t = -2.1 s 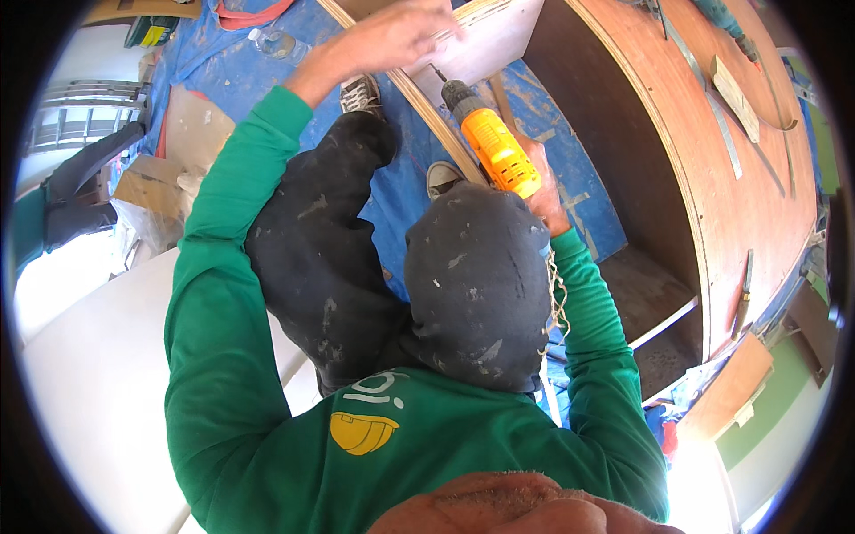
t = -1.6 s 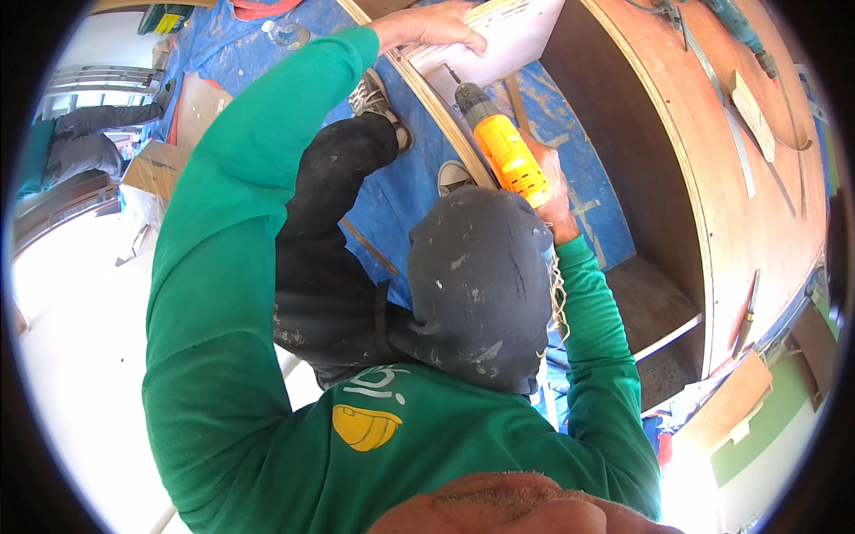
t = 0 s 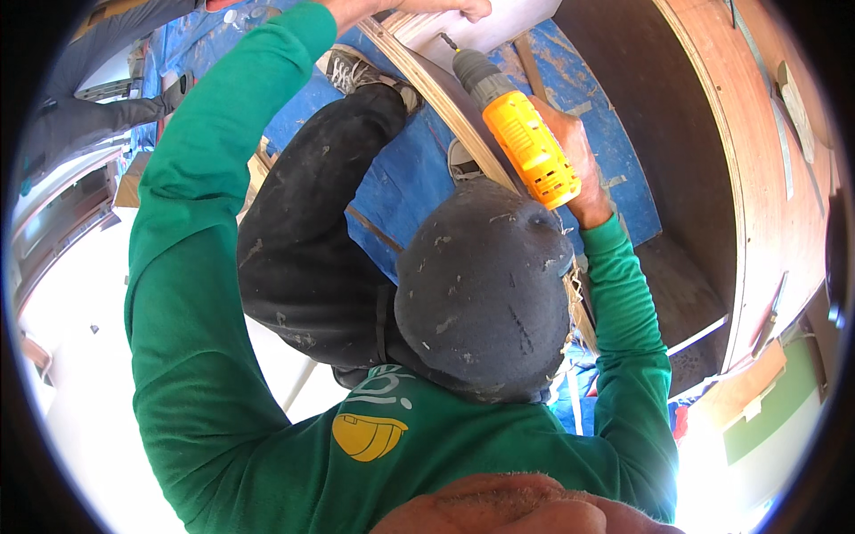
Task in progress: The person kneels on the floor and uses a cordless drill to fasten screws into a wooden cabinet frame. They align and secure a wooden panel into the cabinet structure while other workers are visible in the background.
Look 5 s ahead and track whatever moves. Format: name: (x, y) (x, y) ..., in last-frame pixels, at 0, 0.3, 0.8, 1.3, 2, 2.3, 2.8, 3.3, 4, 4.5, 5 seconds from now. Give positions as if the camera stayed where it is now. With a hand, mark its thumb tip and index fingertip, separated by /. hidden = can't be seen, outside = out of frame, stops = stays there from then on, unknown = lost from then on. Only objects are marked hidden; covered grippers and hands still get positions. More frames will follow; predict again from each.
yellow cordless drill: (522, 138) (516, 135) (604, 230) (547, 133) (546, 119) (574, 126) (563, 125) (550, 116) (543, 124) stops
left hand: (480, 12)/outside (474, 14)/outside (462, 15)/outside outside (574, 206)/(584, 122) (575, 111)/(571, 68) (589, 175)/(554, 109) (587, 154)/(548, 111) (553, 116)/(539, 112) (553, 129)/(541, 121) (557, 125)/(542, 119)
right hand: (509, 136)/(519, 122) (519, 125)/(526, 107) (602, 220)/(612, 206) (537, 161)/(548, 136) (532, 135)/(537, 111) (530, 135)/(533, 121) (534, 145)/(543, 116) (508, 139)/(522, 113) (509, 138)/(522, 110) (508, 143)/(526, 110) (520, 127)/(526, 110)

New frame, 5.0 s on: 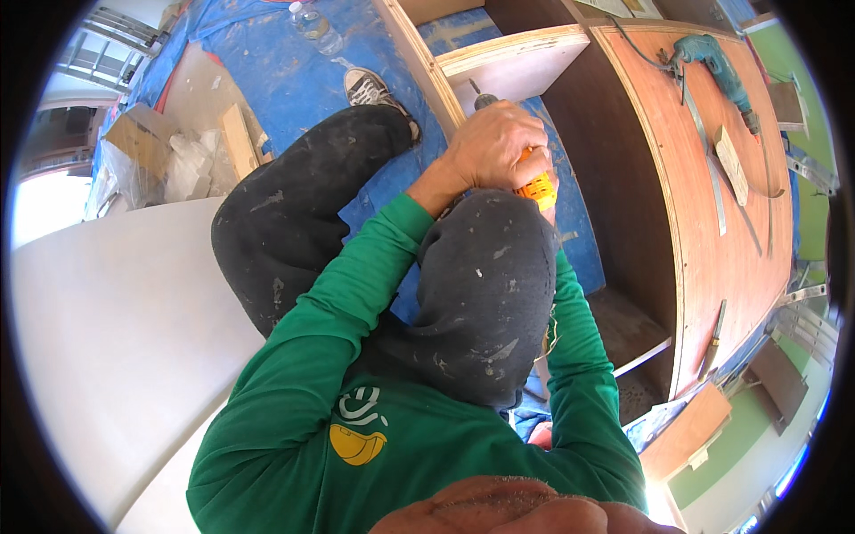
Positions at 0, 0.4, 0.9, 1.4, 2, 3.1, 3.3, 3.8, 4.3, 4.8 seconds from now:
yellow cordless drill: (529, 167) (529, 168) (530, 168) (510, 163) (517, 162) (697, 275) (708, 288) (701, 290) (701, 296) (703, 298)
left hand: (543, 159)/(530, 157) (543, 159)/(529, 157) (548, 159)/(531, 152) (497, 69)/(478, 46) (497, 70)/(478, 47) (456, 73)/(450, 40) (466, 67)/(461, 35) (644, 29)/(636, 24) (636, 34)/(633, 34) (645, 28)/(637, 30)
right hand: (507, 167)/(512, 157) (503, 171)/(509, 160) (505, 175)/(509, 162) (497, 172)/(508, 154) (505, 163)/(515, 151) (686, 283)/(700, 276) (711, 302)/(719, 296) (705, 307)/(716, 301) stops

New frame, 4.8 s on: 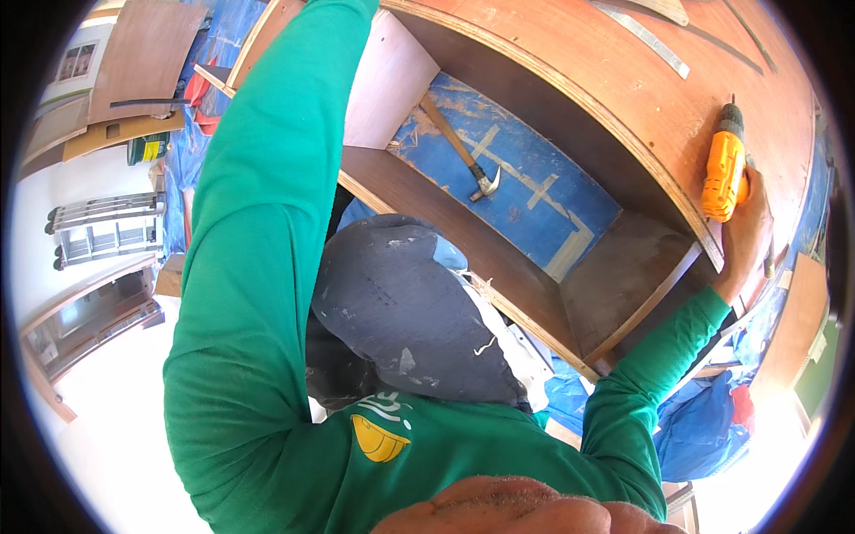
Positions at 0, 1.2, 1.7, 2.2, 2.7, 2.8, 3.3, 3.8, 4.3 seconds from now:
yellow cordless drill: (724, 168) (665, 209) (507, 163) (512, 164) (512, 166) (526, 159) (540, 145) (541, 144) (514, 154)
left hand: outside (393, 92)/(403, 96) (418, 89)/(424, 93) (415, 86)/(427, 88) (301, 139)/(290, 108) (304, 154)/(289, 123) (297, 155)/(281, 126) (330, 116)/(309, 77) (352, 134)/(342, 97)
right hand: (738, 184)/(746, 164) (625, 204)/(640, 182) (474, 178)/(481, 159) (473, 182)/(483, 165) (462, 187)/(477, 156) (470, 177)/(484, 149) (496, 155)/(503, 124) (496, 155)/(502, 134) (480, 163)/(491, 140)

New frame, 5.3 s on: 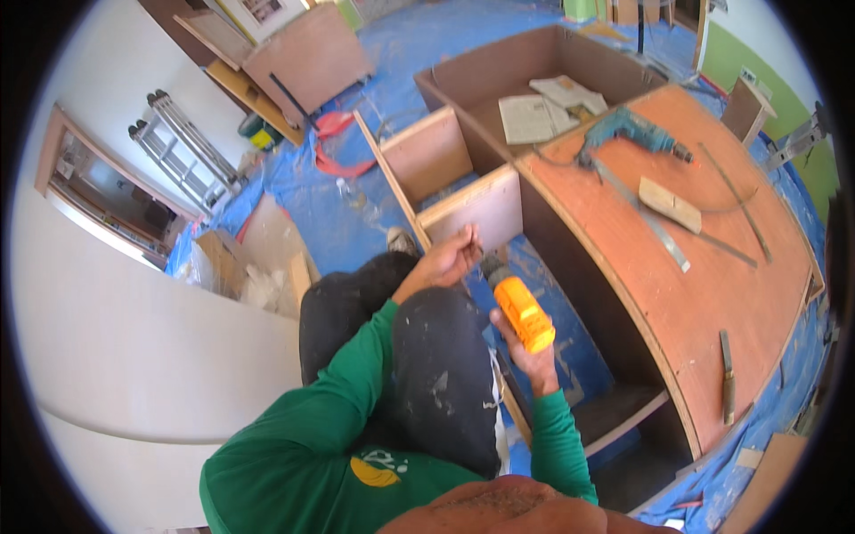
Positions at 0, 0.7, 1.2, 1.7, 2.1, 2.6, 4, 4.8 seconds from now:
yellow cordless drill: (518, 308) (519, 310) (526, 310) (540, 281) (537, 286) (537, 281) stops
small dark screw: (476, 242) (481, 241) (498, 238) (519, 248) (515, 251) (515, 249) hidden hidden
left hand: (465, 227)/(472, 229) (472, 229)/(482, 233) (492, 229)/(503, 233) (518, 238)/(525, 242) stops
right hand: (492, 313)/(503, 301) (491, 314)/(502, 304) (499, 310)/(509, 304) (519, 276)/(518, 280) stops

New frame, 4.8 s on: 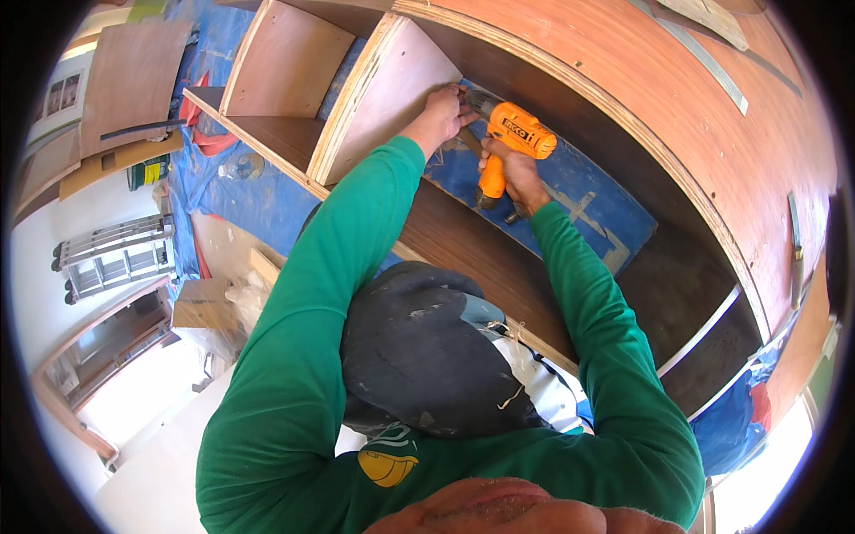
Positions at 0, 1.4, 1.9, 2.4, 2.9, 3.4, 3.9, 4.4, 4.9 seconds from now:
yellow cordless drill: (517, 132) (512, 133) (516, 128) (508, 139) (507, 145) (505, 147) (508, 144) (508, 147) (515, 137)
left hand: (458, 87)/(468, 88) (403, 82)/(353, 61) (400, 92)/(360, 83) (403, 92)/(367, 79) (407, 89)/(371, 72) (408, 88)/(373, 74) (404, 88)/(371, 76) (402, 90)/(369, 77) (407, 91)/(366, 70)
right hand: (486, 139)/(484, 139) (491, 140)/(492, 139) stops

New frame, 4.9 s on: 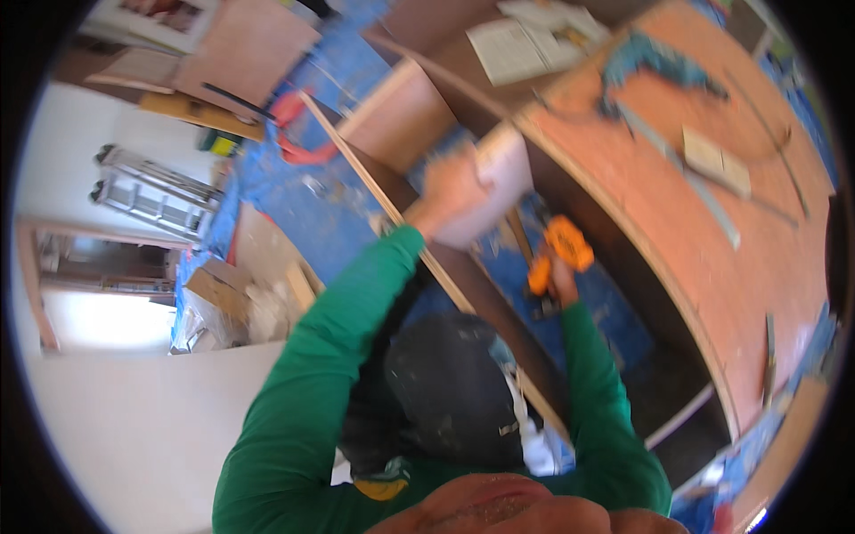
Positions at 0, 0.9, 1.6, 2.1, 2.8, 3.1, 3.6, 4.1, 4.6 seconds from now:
yellow cordless drill: (565, 244) (566, 250) (580, 323) (578, 323) (586, 329) (594, 371) stops
left hand: (494, 185)/(468, 155) (489, 182)/(466, 156) (431, 217)/(432, 167) (432, 226)/(433, 194) (416, 210)/(418, 186) (411, 205)/(409, 183) (425, 196)/(411, 188) (420, 197)/(409, 189) (418, 197)/(407, 189)
right hand: (542, 245)/(541, 245) (541, 254)/(539, 253) (574, 327)/(587, 315) (589, 328)/(602, 307) (584, 342)/(597, 333) (583, 307)/(596, 293) (547, 343)/(550, 338) stops

